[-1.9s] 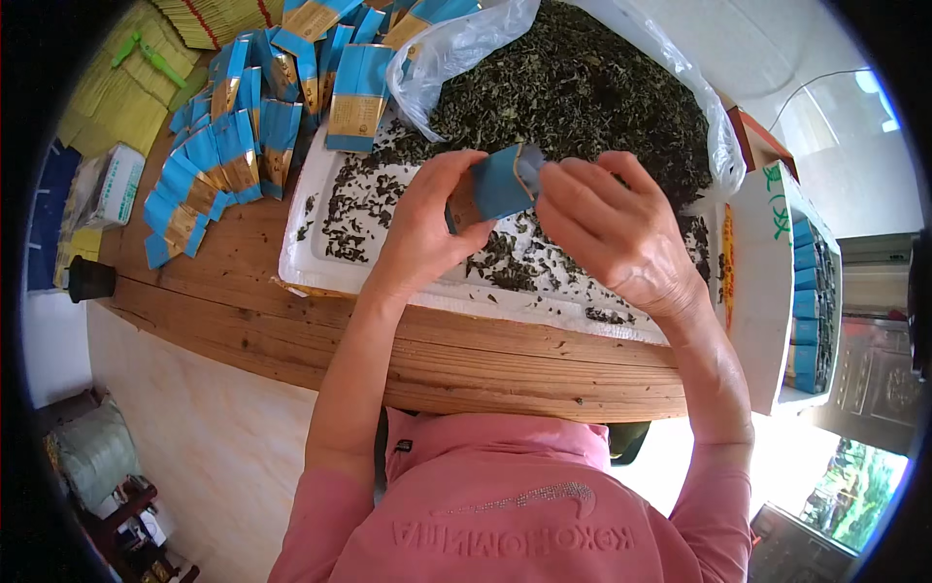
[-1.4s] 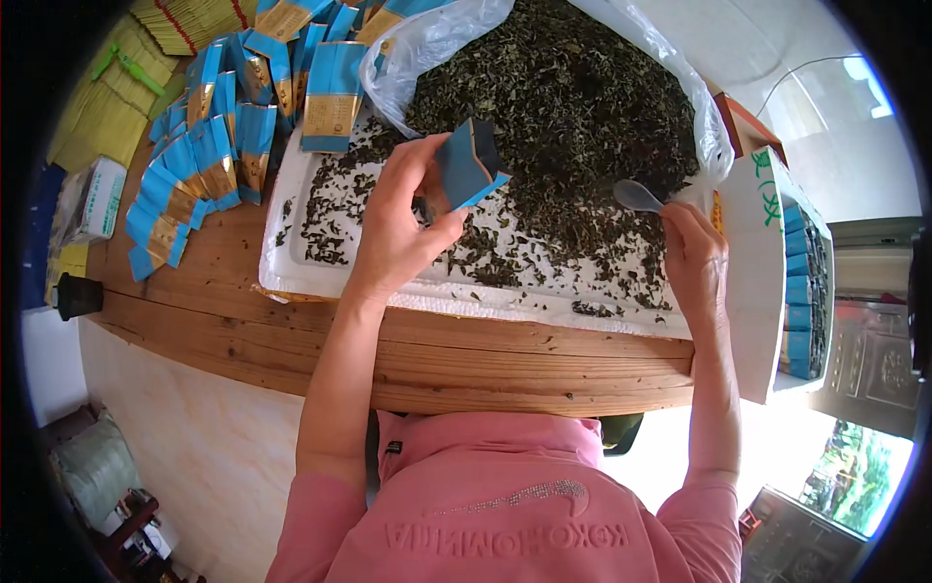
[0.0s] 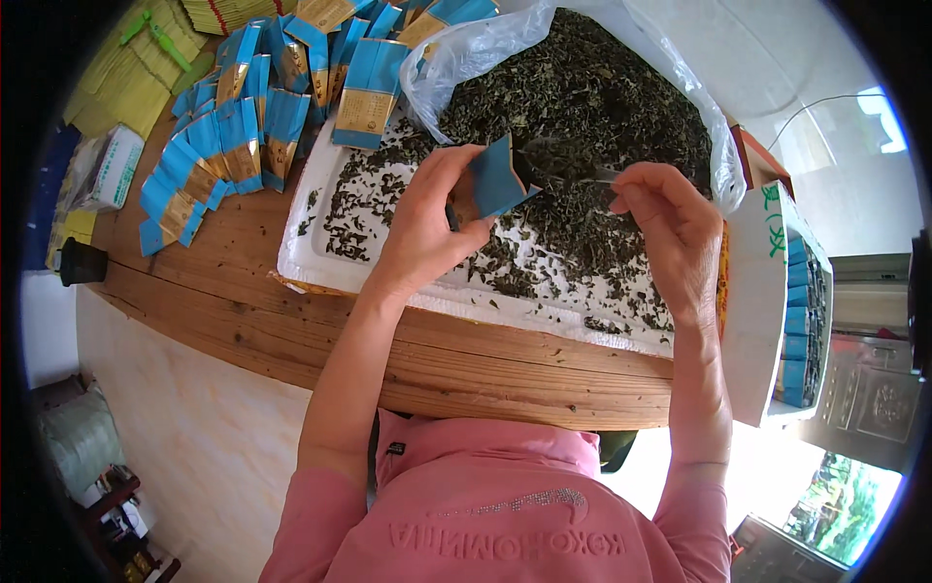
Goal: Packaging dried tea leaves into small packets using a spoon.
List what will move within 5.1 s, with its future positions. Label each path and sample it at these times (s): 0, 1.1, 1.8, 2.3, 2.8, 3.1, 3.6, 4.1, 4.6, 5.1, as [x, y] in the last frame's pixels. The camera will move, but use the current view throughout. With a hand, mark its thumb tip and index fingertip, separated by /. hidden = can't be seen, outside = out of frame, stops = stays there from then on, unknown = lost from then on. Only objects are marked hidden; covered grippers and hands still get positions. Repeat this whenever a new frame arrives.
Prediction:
clear plastic spoon: [571, 166] [549, 161] [567, 187] [588, 173] [535, 180] [533, 183] [563, 245] [565, 170] [554, 187] [524, 170]
right hand: [630, 190]/[620, 179] [591, 218]/[584, 202] [608, 192]/[602, 191] [635, 197]/[626, 185] [598, 218]/[574, 207] [578, 224]/[566, 206] [594, 244]/[586, 245] [604, 189]/[598, 180] [608, 195]/[602, 182] [578, 203]/[552, 185]

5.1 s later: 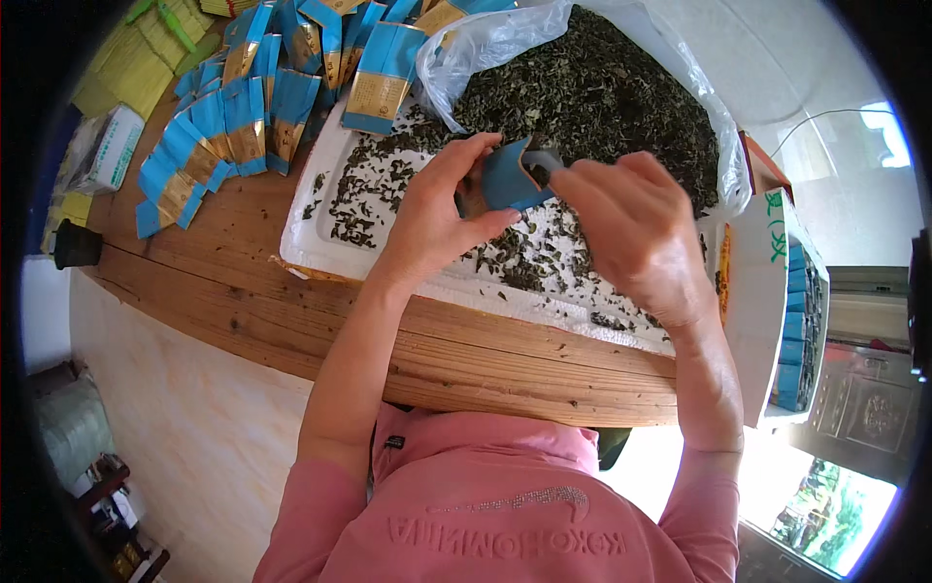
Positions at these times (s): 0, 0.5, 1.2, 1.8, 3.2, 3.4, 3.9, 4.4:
clear plastic spoon: [543, 162] [540, 149] [568, 147] [612, 158] [603, 222] stops
blue and gold tea packet: [508, 178] [502, 175] [506, 177] [505, 170] [832, 339] [794, 378] [776, 394] [772, 393]
left hand: [510, 215]/[500, 137] [506, 212]/[496, 147] [507, 214]/[496, 148] [504, 213]/[483, 138] [553, 212]/[554, 176] [540, 201]/[540, 175] [531, 203]/[535, 177] [527, 210]/[534, 182]
right hand: [593, 198]/[570, 179] [599, 193]/[576, 169] [635, 181]/[626, 170] [672, 200]/[665, 180] [842, 357]/[843, 348] [813, 385]/[812, 385] [788, 401]/[789, 400] [787, 402]/[788, 395]

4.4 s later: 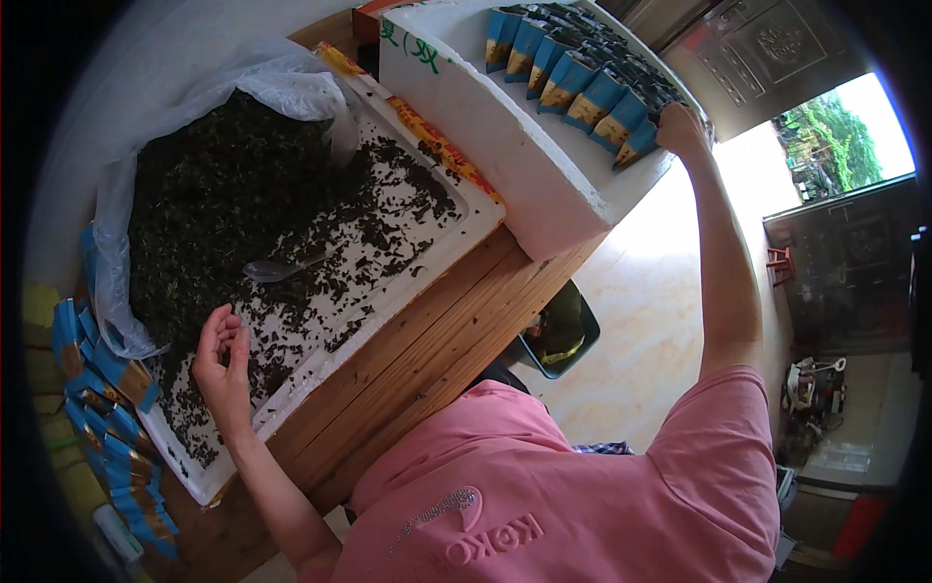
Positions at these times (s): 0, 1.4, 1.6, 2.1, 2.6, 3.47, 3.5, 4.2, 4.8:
clear plastic spoon: [277, 270] [277, 270] [277, 270] [277, 270] [277, 270] [278, 245] [278, 244] [280, 247] [288, 215]
blue and gold tea packet: [639, 141] [632, 137] [641, 138] [641, 136] [618, 149] stops
blue and gold tea packet: [149, 531] [149, 531] [149, 531] [149, 531] [149, 531] [149, 531] [146, 531] [125, 504] [203, 382]
left hand: [241, 329]/[228, 305] [236, 331]/[223, 307] [241, 327]/[226, 306] [242, 328]/[226, 307] [212, 332]/[200, 317] [149, 506]/[152, 525] [149, 505]/[152, 521] [147, 482]/[137, 476] [239, 380]/[200, 356]
right hand: [667, 130]/[662, 123] [644, 115]/[646, 110] [663, 113]/[659, 108] [654, 109]/[661, 108] [338, 241]/[333, 230] [325, 220]/[321, 216] [325, 220]/[321, 217] [321, 227]/[318, 222] [339, 194]/[322, 194]

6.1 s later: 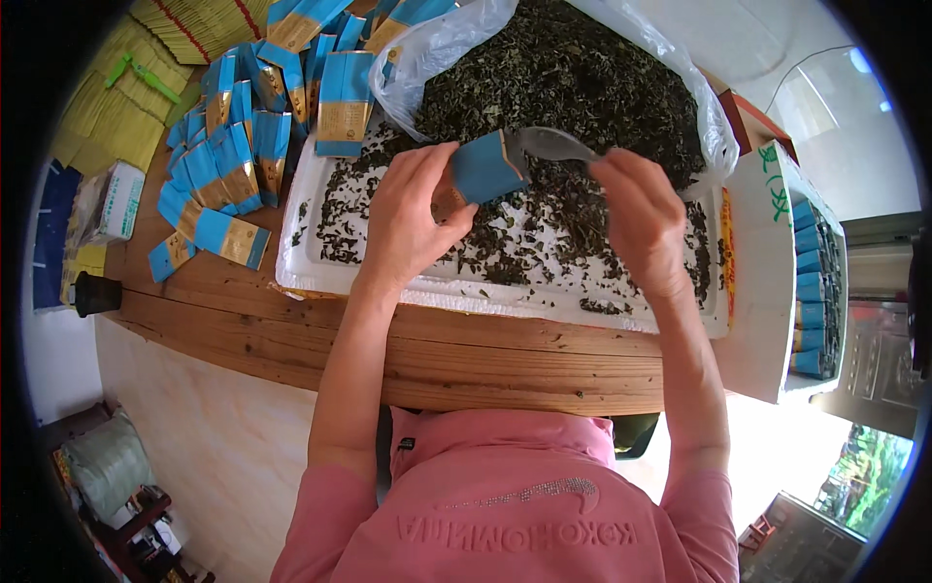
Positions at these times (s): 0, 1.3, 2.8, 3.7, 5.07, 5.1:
clear plastic spoon: [556, 144] [510, 165] [534, 146] [572, 199] [493, 142] [494, 142]
blue and gold tea packet: [482, 171] [477, 175] [454, 162] [438, 154] [459, 165] [460, 167]
left hand: [464, 204]/[457, 147] [459, 204]/[450, 148] [450, 190]/[425, 141] [452, 183]/[417, 137] [465, 199]/[440, 141] [466, 200]/[441, 142]
right hand: [615, 184]/[602, 167] [548, 185]/[525, 168] [568, 150]/[562, 145] [617, 207]/[613, 204] [557, 162]/[540, 151] [561, 163]/[542, 151]

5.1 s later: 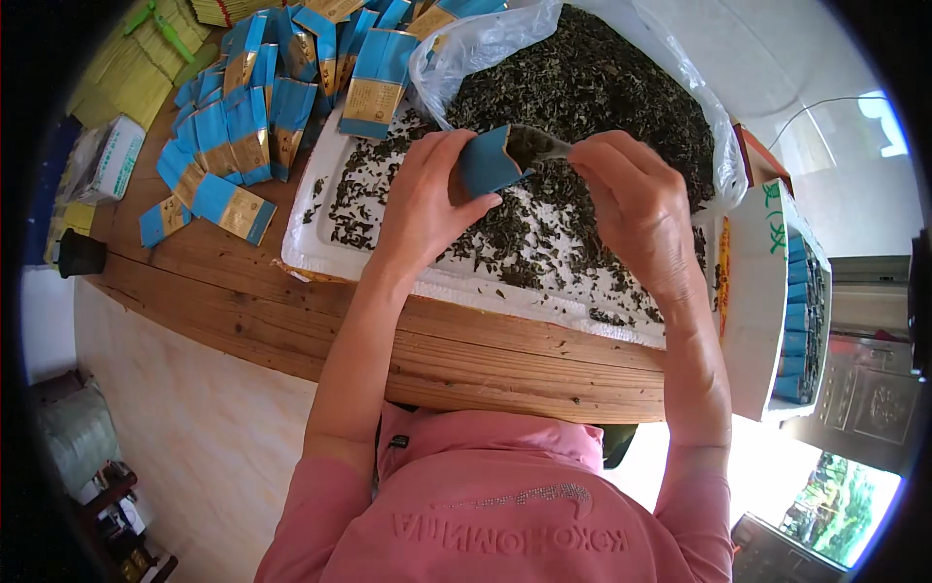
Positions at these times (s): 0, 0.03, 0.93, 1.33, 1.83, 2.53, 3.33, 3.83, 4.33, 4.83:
clear plastic spoon: [539, 146] [541, 146] [549, 138] [569, 194] [561, 172] [560, 163] [516, 173] [504, 169] [584, 212] [578, 202]
blue and gold tea packet: [486, 163] [487, 165] [479, 164] [475, 149] [493, 173] [499, 180] [500, 185] [492, 187] [494, 176] [611, 230]
left hand: [487, 198]/[473, 136] [488, 199]/[473, 137] [495, 198]/[470, 137] [497, 201]/[477, 140] [505, 211]/[476, 143] [512, 224]/[488, 145] [506, 223]/[486, 151] [502, 221]/[482, 154] [497, 212]/[476, 141] [566, 251]/[565, 197]
right hand: [593, 175]/[581, 162] [597, 176]/[584, 162] [607, 177]/[598, 164] [611, 221]/[604, 212] [630, 207]/[621, 194] [634, 202]/[628, 188] [567, 233]/[571, 222] [561, 223]/[556, 215] [623, 239]/[619, 226] [650, 222]/[654, 186]

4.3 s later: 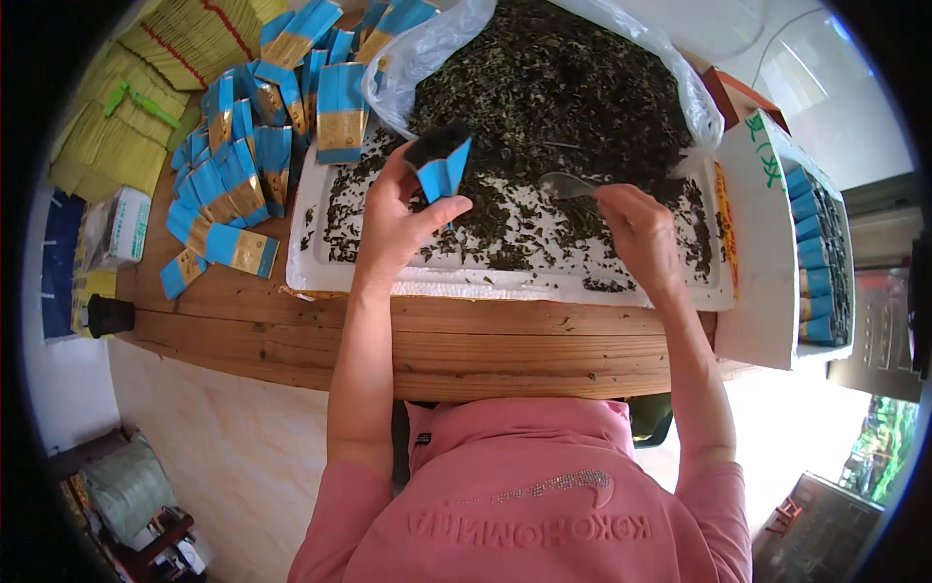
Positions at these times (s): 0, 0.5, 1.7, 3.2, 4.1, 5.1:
clear plastic spoon: [568, 187] [560, 178] [560, 178] [590, 182] [588, 165] [491, 194]
blue and gold tea packet: [440, 168] [561, 191] [823, 299] [819, 314] stops
blue and gold tea packet: [240, 249] [240, 249] [240, 249] [240, 249] [236, 253] [452, 205]
left hand: [470, 202]/[438, 142] [541, 225]/[533, 174] [574, 197]/[573, 152] [307, 199]/[294, 178] [245, 239]/[201, 249] [440, 239]/[433, 174]
right hand: [608, 203]/[600, 191] [611, 176]/[602, 138] [834, 293]/[832, 299] [633, 206]/[633, 198] [624, 193]/[621, 180] [544, 222]/[526, 210]

